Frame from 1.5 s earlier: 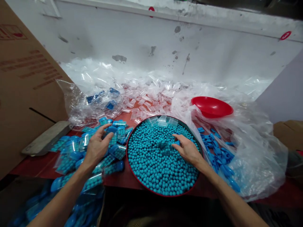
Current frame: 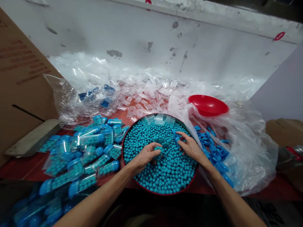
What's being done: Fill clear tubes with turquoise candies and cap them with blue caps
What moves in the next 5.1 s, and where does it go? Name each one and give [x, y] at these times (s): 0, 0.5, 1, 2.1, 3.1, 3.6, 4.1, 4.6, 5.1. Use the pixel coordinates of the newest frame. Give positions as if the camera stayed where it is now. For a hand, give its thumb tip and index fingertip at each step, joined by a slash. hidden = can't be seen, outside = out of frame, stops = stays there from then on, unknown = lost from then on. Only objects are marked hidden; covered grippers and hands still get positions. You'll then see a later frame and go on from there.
clear tube of turquoise candies: [158, 151] [158, 157] [158, 155] [160, 157] [163, 154] [163, 159] [134, 146] [108, 156] hidden
blue tube cap: hidden hidden [178, 139] [162, 149] [165, 148] [163, 150] [137, 142] [117, 152] hidden
clear tube of turquoise candies: hidden hidden hidden hidden hidden hidden hidden [157, 143] [162, 148]
left hand: [162, 151]/[162, 148] [164, 156]/[165, 155] [163, 155]/[163, 152] [165, 154]/[165, 146] [167, 154]/[165, 141] [168, 153]/[167, 147] [139, 146]/[139, 138] [150, 147]/[151, 140] [164, 150]/[165, 147]
right hand: [178, 141]/[175, 134] [163, 159]/[161, 155] [177, 144]/[176, 139] [168, 150]/[162, 146] [166, 156]/[164, 141] [159, 166]/[163, 143] [169, 156]/[169, 141] [166, 146]/[165, 141] [172, 149]/[173, 151]

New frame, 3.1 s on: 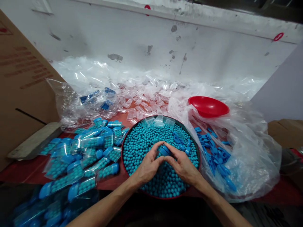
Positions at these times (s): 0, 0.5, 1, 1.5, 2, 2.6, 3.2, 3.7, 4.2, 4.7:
clear tube of turquoise candies: [162, 157] [163, 162] [133, 149] [107, 159] hidden hidden hidden hidden hidden hidden
blue tube cap: [164, 150] [162, 152] [136, 145] [116, 154] hidden hidden hidden hidden hidden hidden
clear tube of turquoise candies: hidden hidden hidden [157, 145] [161, 150] [160, 150] [162, 152] [163, 156] [164, 156] [164, 160]
blue tube cap: hidden hidden hidden hidden hidden [178, 140] [165, 145] [164, 147] [167, 149] [165, 152]
left hand: [166, 157]/[164, 143] [167, 156]/[166, 150] [137, 149]/[138, 141] [149, 149]/[150, 143] [164, 152]/[165, 150] [163, 149]/[164, 148] [166, 150]/[166, 144] [168, 152]/[167, 145] [168, 158]/[167, 145] [168, 155]/[168, 148]
right hand: [165, 159]/[163, 143] [158, 169]/[162, 146] [168, 158]/[169, 143] [165, 148]/[165, 143] [172, 152]/[173, 153] [176, 142]/[176, 139] [170, 149]/[166, 143] [171, 154]/[164, 148] [172, 148]/[171, 146] [160, 169]/[165, 146]

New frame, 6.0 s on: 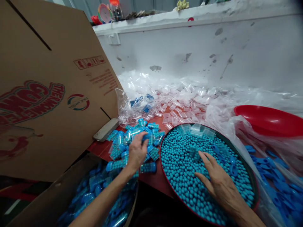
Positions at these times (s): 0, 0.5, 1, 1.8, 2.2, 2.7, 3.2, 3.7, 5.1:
bunch of capped candy tubes: [128, 163] [124, 168] [107, 155] hidden hidden hidden hidden hidden hidden
clear tube of turquoise candies: hidden hidden hidden [200, 157] [202, 165] [197, 162] [199, 165] [199, 166] [187, 169]
blue tube cap: hidden hidden hidden hidden [224, 147] [213, 148] [202, 158] [203, 160] [186, 159]
left hand: [148, 141]/[148, 134] [154, 158]/[158, 149] [125, 157]/[126, 155] [204, 160]/[205, 159] [208, 166]/[204, 165] [205, 162]/[202, 159] [205, 163]/[202, 153] [205, 164]/[202, 157] [187, 162]/[187, 155]
right hand: [196, 173]/[199, 153] [212, 178]/[210, 164] [216, 164]/[210, 157] [205, 158]/[202, 154] [219, 155]/[219, 155] [216, 151]/[211, 146] [208, 162]/[201, 156] [212, 167]/[207, 152] [189, 182]/[191, 156]

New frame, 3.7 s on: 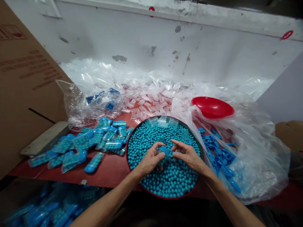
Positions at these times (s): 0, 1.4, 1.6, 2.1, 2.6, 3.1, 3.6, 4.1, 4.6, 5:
clear tube of turquoise candies: [162, 157] [150, 164] [107, 142] hidden hidden hidden hidden hidden hidden hidden
blue tube cap: [165, 151] [150, 154] [111, 138] hidden hidden hidden hidden hidden hidden hidden
clear tube of turquoise candies: hidden [160, 141] [160, 141] [162, 139] [164, 151] [163, 151] [166, 154] [166, 157] [163, 159] [164, 153]
blue tube cap: hidden hidden hidden hidden [191, 142] [170, 144] [169, 147] [168, 149] [164, 151] [165, 148]
left hand: [166, 154]/[165, 148] [150, 156]/[151, 150] [114, 143]/[113, 134] [161, 144]/[162, 133] [169, 150]/[167, 148] [168, 151]/[167, 146] [169, 152]/[169, 144] [170, 153]/[169, 143] [168, 154]/[168, 147] [166, 154]/[165, 142]
right hand: [172, 154]/[169, 143] [153, 175]/[155, 149] [162, 149]/[158, 136] [164, 142]/[164, 138] [189, 148]/[184, 148] [174, 148]/[170, 145] [174, 147]/[173, 152] [175, 154]/[169, 147] [174, 158]/[167, 150] [166, 159]/[165, 142]

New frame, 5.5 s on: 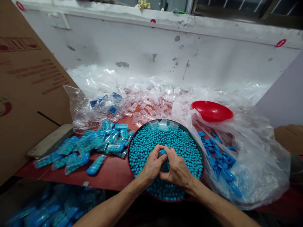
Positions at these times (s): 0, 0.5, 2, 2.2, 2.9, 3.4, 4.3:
clear tube of turquoise candies: [164, 162] [115, 137] hidden hidden hidden hidden hidden
blue tube cap: [163, 153] [119, 134] hidden hidden hidden hidden hidden
bunch of clear tubes: hidden [161, 124] [162, 124] [163, 132] [163, 146] [161, 156] [153, 149]
left hand: [169, 155]/[167, 152] [121, 136]/[120, 132] [159, 129]/[158, 123] [158, 140]/[161, 133] [161, 142]/[164, 139] [161, 166]/[163, 156] [159, 158]/[155, 141]
right hand: [160, 168]/[163, 146] [142, 161]/[140, 147] [162, 133]/[161, 123] [167, 140]/[163, 131] [170, 148]/[164, 143] [162, 144]/[160, 144] [159, 151]/[153, 148]

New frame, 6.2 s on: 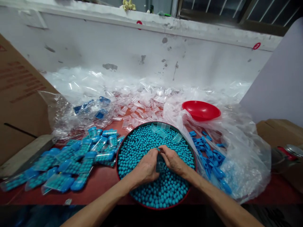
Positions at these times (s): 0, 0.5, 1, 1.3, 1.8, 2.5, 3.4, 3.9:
bunch of clear tubes: [160, 163] [159, 158] [158, 158] [145, 156] [155, 153] [161, 155] hidden hidden
handful of turquoise candies: hidden hidden hidden hidden hidden [164, 149] [157, 145] [153, 144]
left hand: [157, 170]/[162, 152] [160, 171]/[161, 150] [154, 167]/[154, 150] [144, 165]/[142, 146] [160, 160]/[157, 145] [164, 162]/[161, 141] unknown
right hand: [162, 155]/[155, 150] [158, 146]/[154, 140] [168, 148]/[164, 143] [173, 141]/[169, 142] [169, 132]/[160, 136] [168, 144]/[166, 140] [150, 141]/[152, 141] [144, 141]/[147, 141]

